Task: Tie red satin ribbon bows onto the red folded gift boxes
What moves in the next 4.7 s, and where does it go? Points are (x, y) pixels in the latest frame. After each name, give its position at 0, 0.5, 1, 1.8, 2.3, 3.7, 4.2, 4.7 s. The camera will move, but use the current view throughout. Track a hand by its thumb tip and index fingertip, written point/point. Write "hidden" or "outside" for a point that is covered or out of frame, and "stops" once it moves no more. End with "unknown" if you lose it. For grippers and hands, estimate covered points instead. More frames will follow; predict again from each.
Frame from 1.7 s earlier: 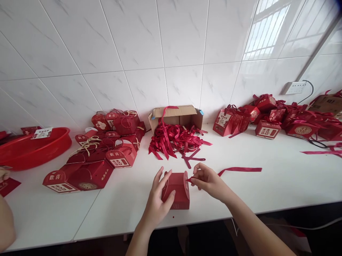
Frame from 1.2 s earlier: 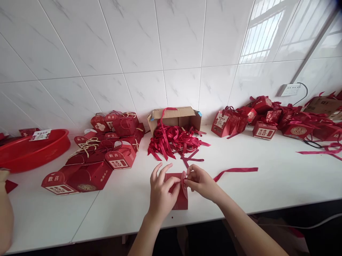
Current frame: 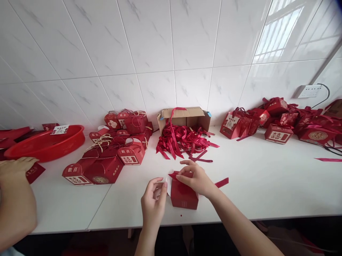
red satin ribbon: (179, 176) (179, 178) (186, 184) (187, 179) (185, 179) (199, 178) (198, 181) (198, 182)
left hand: (167, 182)/(164, 181) (170, 185)/(163, 178) (166, 181)/(163, 189) (166, 189)/(167, 181) (157, 179)/(155, 181) (170, 156)/(171, 152) (170, 147)/(175, 145) (167, 143)/(164, 141)
right hand: (177, 176)/(178, 180) (174, 179)/(176, 184) (188, 170)/(187, 172) (210, 182)/(206, 187) (213, 176)/(212, 177) (207, 152)/(204, 152) stops

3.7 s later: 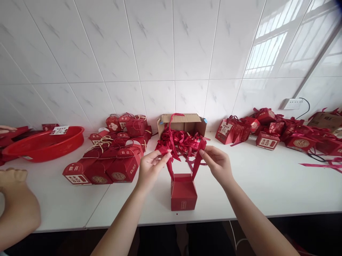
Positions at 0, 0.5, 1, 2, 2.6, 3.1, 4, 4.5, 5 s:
left hand: (169, 155)/(170, 151) (170, 146)/(174, 145) (167, 142)/(165, 141) (163, 145)/(163, 140) (165, 149)/(161, 146) (165, 149)/(162, 147) (176, 151)/(172, 149) (183, 160)/(180, 147) (179, 152)/(180, 151)
right hand: (201, 152)/(199, 152) (200, 150)/(198, 149) (200, 151)/(198, 150) (201, 151)/(199, 151) (201, 148)/(199, 147) (202, 148)/(201, 148) (196, 148)/(194, 146) (188, 157)/(181, 159) (188, 162)/(178, 164)

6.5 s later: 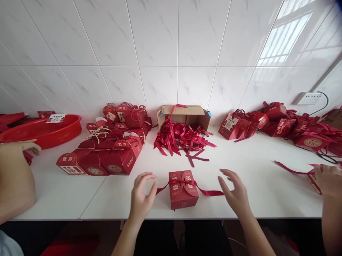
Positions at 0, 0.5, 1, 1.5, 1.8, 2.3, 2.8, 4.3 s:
red satin ribbon: (183, 183) (181, 182) (183, 184) (182, 183) (181, 182) (182, 183) (190, 173) (186, 180)
left hand: (155, 182)/(156, 179) (176, 183)/(175, 175) (178, 183)/(170, 190) (179, 184)/(172, 186) (174, 175)/(163, 186) (173, 178)/(166, 184) (184, 174)/(179, 169) (181, 174)/(185, 173)
right hand: (220, 178)/(219, 172) (206, 199)/(203, 191) (193, 182)/(194, 184) (192, 176)/(202, 186) (192, 179)/(202, 187) (197, 175)/(205, 186) (198, 172)/(196, 181) (185, 177)/(187, 181)

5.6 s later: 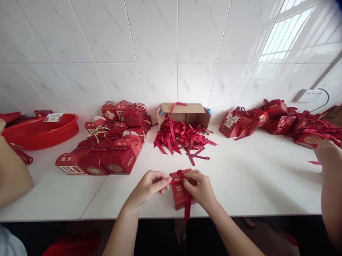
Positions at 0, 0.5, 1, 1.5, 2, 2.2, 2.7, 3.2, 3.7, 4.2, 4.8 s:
small red gift box: (182, 191) (183, 190) (184, 193) (184, 194) (183, 193) (183, 191) (183, 194) (184, 197) (184, 198) (184, 196) (186, 200)
red satin ribbon: (182, 179) (186, 180) (186, 177) (184, 179) (185, 176) (185, 176) (182, 186) (183, 187) (183, 190) (181, 185) (184, 191)
left hand: (172, 178)/(167, 191) (184, 160)/(187, 165) (183, 179)/(182, 179) (181, 179)/(181, 181) (183, 176)/(181, 175) (180, 179)/(181, 178) (178, 182)/(180, 185) (179, 183)/(179, 180) (177, 178)/(181, 176) (176, 180)/(182, 183) (180, 193)/(182, 192)
right hand: (184, 179)/(180, 178) (185, 177)/(185, 186) (187, 177)/(189, 177) (187, 182)/(183, 181) (186, 182)/(183, 188) (185, 180)/(182, 185) (194, 184)/(190, 171) (190, 182)/(185, 172) (189, 191)/(176, 190) (190, 187)/(177, 191) (192, 189)/(183, 199)

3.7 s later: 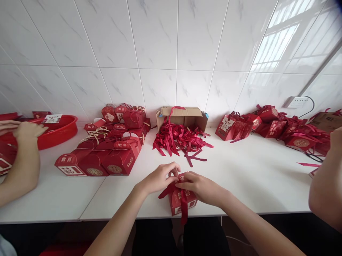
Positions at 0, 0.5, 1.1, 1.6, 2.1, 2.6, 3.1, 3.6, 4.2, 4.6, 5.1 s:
red satin ribbon: (182, 188) (180, 184) (183, 190) (181, 189) (183, 189) (182, 189) (183, 189) (186, 189) (185, 191) (187, 188) (189, 187)
left hand: (176, 177)/(180, 175) (175, 179)/(181, 182) (179, 191)/(181, 190) (180, 187)/(177, 188) (185, 184)/(180, 186) (188, 188)/(185, 188) (188, 183)/(182, 189) (189, 191)/(183, 188) (185, 185)/(183, 188) (188, 188)/(183, 185) (191, 187)/(186, 185)
right hand: (188, 189)/(175, 188) (188, 186)/(176, 190) (190, 187)/(181, 197) (190, 189)/(181, 199) (190, 190)/(182, 197) (191, 185)/(193, 188) (194, 182)/(194, 189) (197, 178)/(199, 183) (191, 186)/(196, 187) (195, 183)/(196, 180) (200, 183)/(202, 174)

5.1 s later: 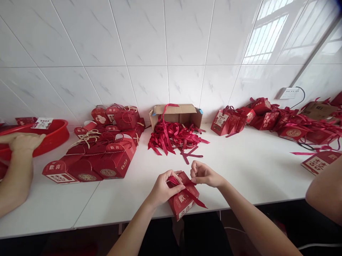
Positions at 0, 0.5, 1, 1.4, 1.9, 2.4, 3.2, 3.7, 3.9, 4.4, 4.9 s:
left hand: (185, 186)/(180, 184) (184, 185)/(180, 184) (184, 184)/(180, 182) (184, 185)/(180, 182) (184, 186)/(180, 183) (184, 184)/(180, 183) (185, 190)/(181, 187) (184, 190)/(180, 181) (166, 178)/(168, 169) (168, 185)/(170, 178) (170, 179)/(172, 178)
right hand: (194, 182)/(197, 173) (194, 176)/(197, 171) (193, 187)/(195, 181) (193, 186)/(193, 183) (189, 179)/(192, 181) (190, 184)/(196, 186) (189, 181)/(198, 183) (194, 177)/(186, 175) (211, 192)/(192, 163) (195, 215)/(183, 172) (194, 182)/(191, 180)

